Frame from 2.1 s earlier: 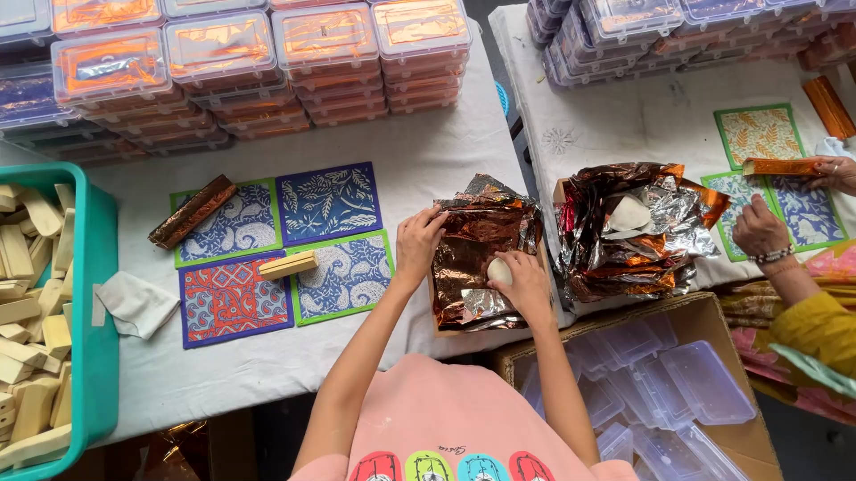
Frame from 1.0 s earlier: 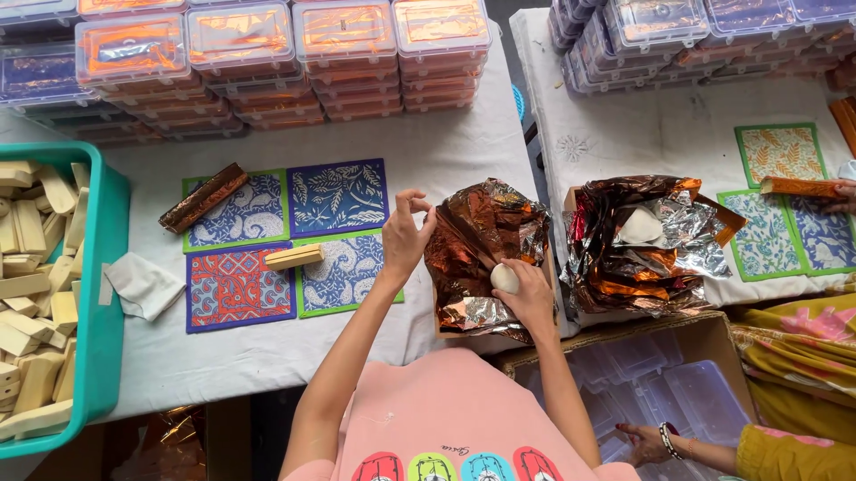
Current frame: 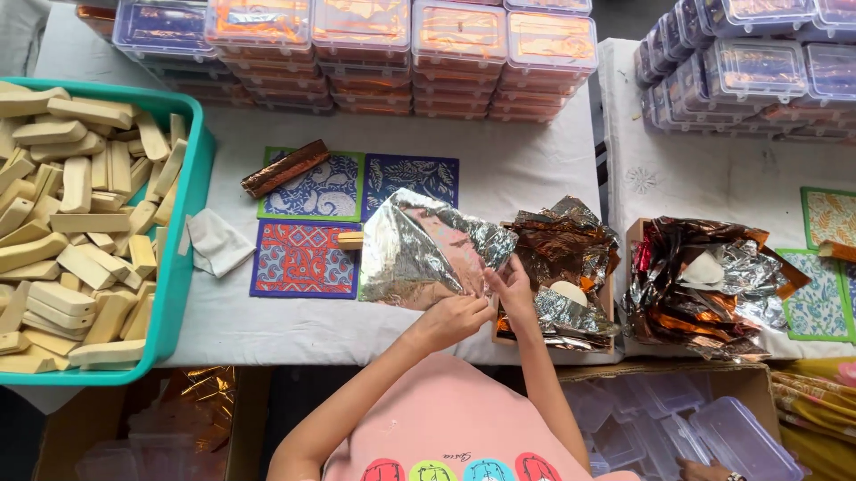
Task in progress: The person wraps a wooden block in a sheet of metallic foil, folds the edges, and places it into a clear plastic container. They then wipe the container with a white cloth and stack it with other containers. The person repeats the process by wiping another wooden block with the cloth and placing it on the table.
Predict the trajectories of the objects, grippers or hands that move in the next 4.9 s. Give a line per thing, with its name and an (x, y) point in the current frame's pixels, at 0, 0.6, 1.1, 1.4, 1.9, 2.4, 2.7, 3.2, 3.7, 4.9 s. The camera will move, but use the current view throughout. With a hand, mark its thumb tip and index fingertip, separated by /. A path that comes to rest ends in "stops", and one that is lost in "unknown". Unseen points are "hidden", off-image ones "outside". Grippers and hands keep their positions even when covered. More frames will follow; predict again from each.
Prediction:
copper and silver foil sheet: (428, 250) (428, 213) (399, 228) (393, 222) (368, 219) (339, 226) (349, 221) (364, 225) (373, 222) (373, 222)
small stack of wooden blocks: (352, 239) (352, 239) (357, 240) (324, 233) (358, 235) (369, 255) (363, 264) (361, 259) stops
left hand: (475, 317)/(480, 316) (345, 265)/(342, 246) (335, 251)/(340, 228) (304, 248)/(299, 224) (333, 249)/(328, 226) (355, 269)/(351, 246) (349, 264)/(344, 249) (313, 236)/(335, 215) (341, 269)/(337, 227) (343, 269)/(317, 235)
right hand: (495, 269)/(491, 251) (445, 255)/(450, 253) (409, 259)/(415, 256) (401, 257)/(407, 252) (394, 264)/(406, 260) (367, 265)/(370, 228) (366, 266)/(350, 242) (363, 269)/(353, 244) (354, 275)/(351, 236) (372, 273)/(369, 241)

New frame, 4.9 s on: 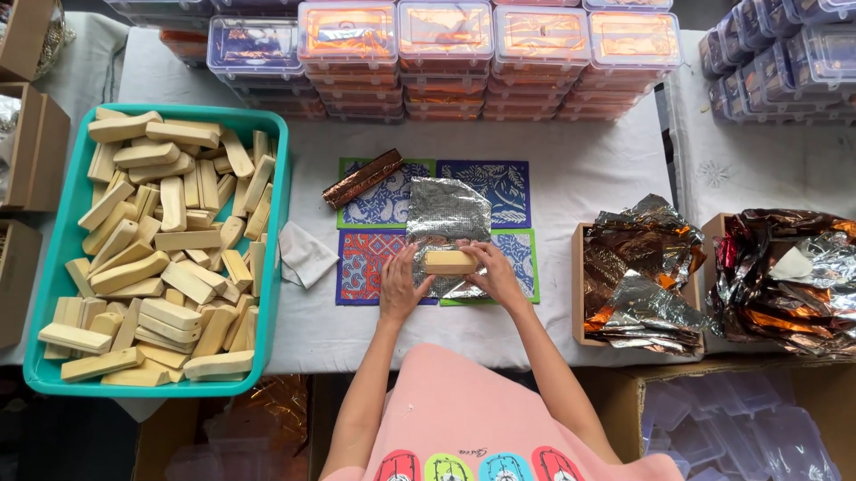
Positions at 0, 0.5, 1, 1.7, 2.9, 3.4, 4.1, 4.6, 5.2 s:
copper and silver foil sheet: (448, 226) (448, 226) (448, 226) (449, 226) (432, 238) stops
left hand: (434, 276)/(410, 244) (434, 277)/(417, 248) (437, 276)/(418, 257) (447, 275)/(444, 270) (429, 272)/(419, 261) (456, 289)/(453, 269) (451, 289)/(449, 264) (449, 287)/(446, 262) (447, 290)/(438, 260)
right hand: (464, 279)/(462, 248) (462, 282)/(462, 249) (464, 280)/(461, 247) (465, 276)/(465, 245) (463, 274)/(459, 255) (461, 277)/(456, 257) (459, 261)/(457, 259) (454, 289)/(456, 262) (461, 282)/(450, 257)

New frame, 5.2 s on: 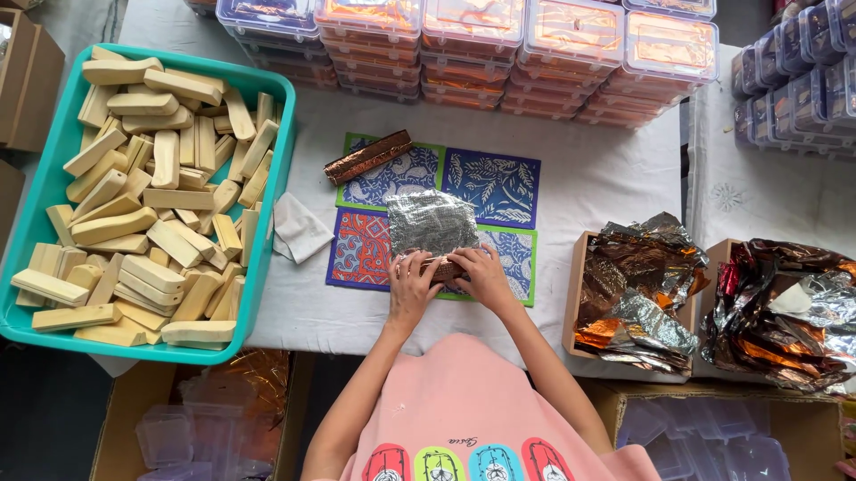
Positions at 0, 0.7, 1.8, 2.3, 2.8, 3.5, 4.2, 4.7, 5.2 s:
copper and silver foil sheet: (432, 234) (433, 232) (427, 230) (428, 227) (430, 226) (429, 234) (425, 238) (428, 245) (436, 251)
left hand: (442, 287)/(436, 256) (431, 272)/(422, 247) (422, 258)/(402, 260) (432, 258)/(425, 240) (434, 263)/(430, 239) (431, 262)/(422, 242) (427, 252)/(416, 248) (421, 253)/(407, 250) (424, 254)/(418, 235)
right hand: (457, 281)/(449, 254) (453, 270)/(450, 242) (448, 252)/(451, 237) (449, 252)/(451, 237) (447, 252)/(447, 235) (449, 258)/(451, 231) (448, 250)/(449, 235) (450, 245)/(455, 242) (448, 244)/(457, 232)

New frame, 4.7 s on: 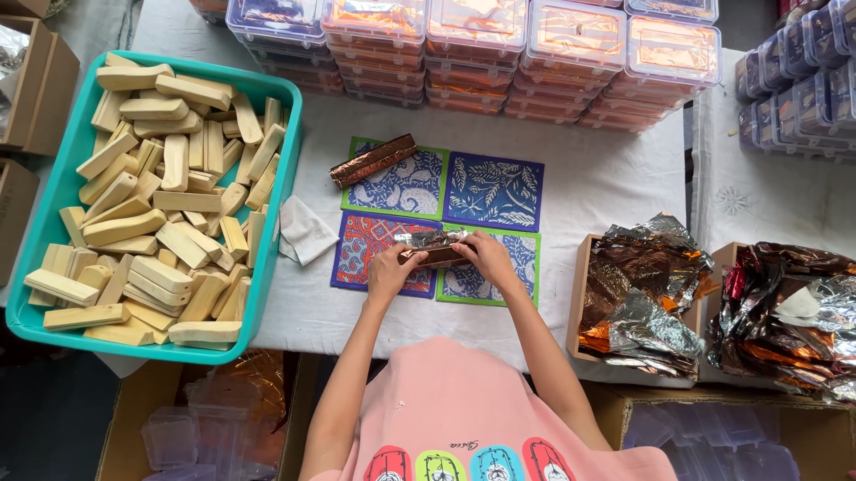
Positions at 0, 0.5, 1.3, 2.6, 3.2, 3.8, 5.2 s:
copper and silver foil sheet: (433, 246) (441, 252) (443, 256) (455, 257) (447, 266) (446, 290) (447, 289)
left hand: (426, 254)/(412, 251) (429, 255)/(423, 236) (437, 268)/(433, 238) (456, 271)/(461, 269) (463, 286)/(454, 270) (435, 296)/(447, 273) (440, 312)/(419, 280)
right hand: (455, 246)/(460, 243) (453, 245)/(462, 233) (456, 270)/(455, 243) (472, 255)/(466, 257) (466, 259)/(459, 260) (453, 277)/(452, 262) (459, 289)/(455, 274)

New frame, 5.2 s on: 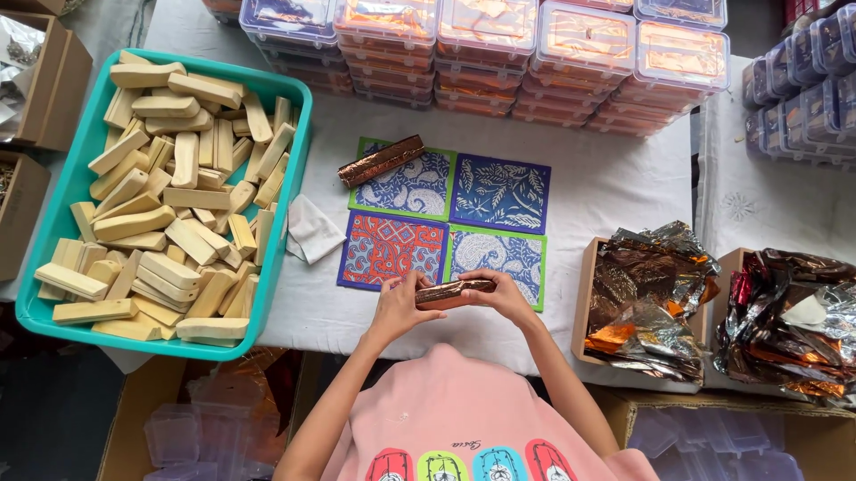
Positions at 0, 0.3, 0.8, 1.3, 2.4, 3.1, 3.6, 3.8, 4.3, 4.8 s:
copper and silver foil sheet: (452, 294) (447, 293) (429, 266) (400, 187) (392, 178) stops
left hand: (445, 317)/(423, 284) (429, 299)/(428, 286) (405, 272)/(402, 273) (376, 186)/(374, 191) (380, 221)/(375, 218) (443, 283)/(436, 259) (446, 293)/(439, 263) (438, 300)/(440, 270) (442, 298)/(442, 266) (457, 292)/(449, 265)
right hand: (463, 294)/(460, 279) (467, 288)/(463, 276) (447, 261)/(444, 250) (417, 171)/(417, 161) (462, 217)/(464, 208) (452, 263)/(456, 240) (445, 280)/(460, 253) (446, 281)/(458, 252) (453, 288)/(462, 260) (700, 417)/(715, 410)

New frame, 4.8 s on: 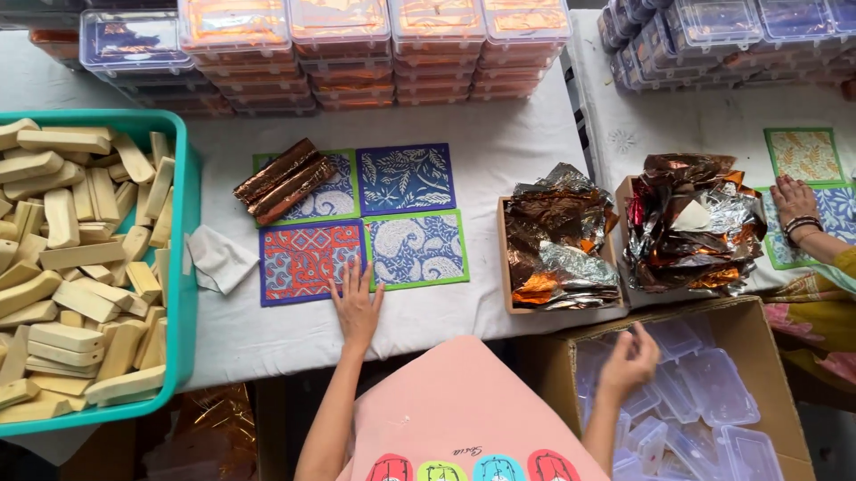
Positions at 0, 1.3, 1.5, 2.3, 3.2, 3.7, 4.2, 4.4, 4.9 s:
clear plastic container with hinged lid: hidden (731, 346) (663, 289) (381, 238) (356, 250) (368, 249) (359, 250) (362, 247) (351, 232)
left hand: (384, 285)/(369, 262) (390, 284)/(376, 263) (387, 284)/(372, 262) (380, 271)/(369, 253) (329, 248)/(329, 240) (304, 247)/(311, 245) (305, 257)/(321, 256) (306, 254)/(316, 259) (245, 274)/(202, 261)
right hand: (626, 332)/(637, 323) (761, 364)/(746, 341) (720, 325)/(681, 279) (376, 276)/(393, 237) (348, 300)/(354, 260) (424, 253)/(415, 237) (396, 266)/(393, 254) (377, 280)/(385, 259) (361, 279)/(366, 262)

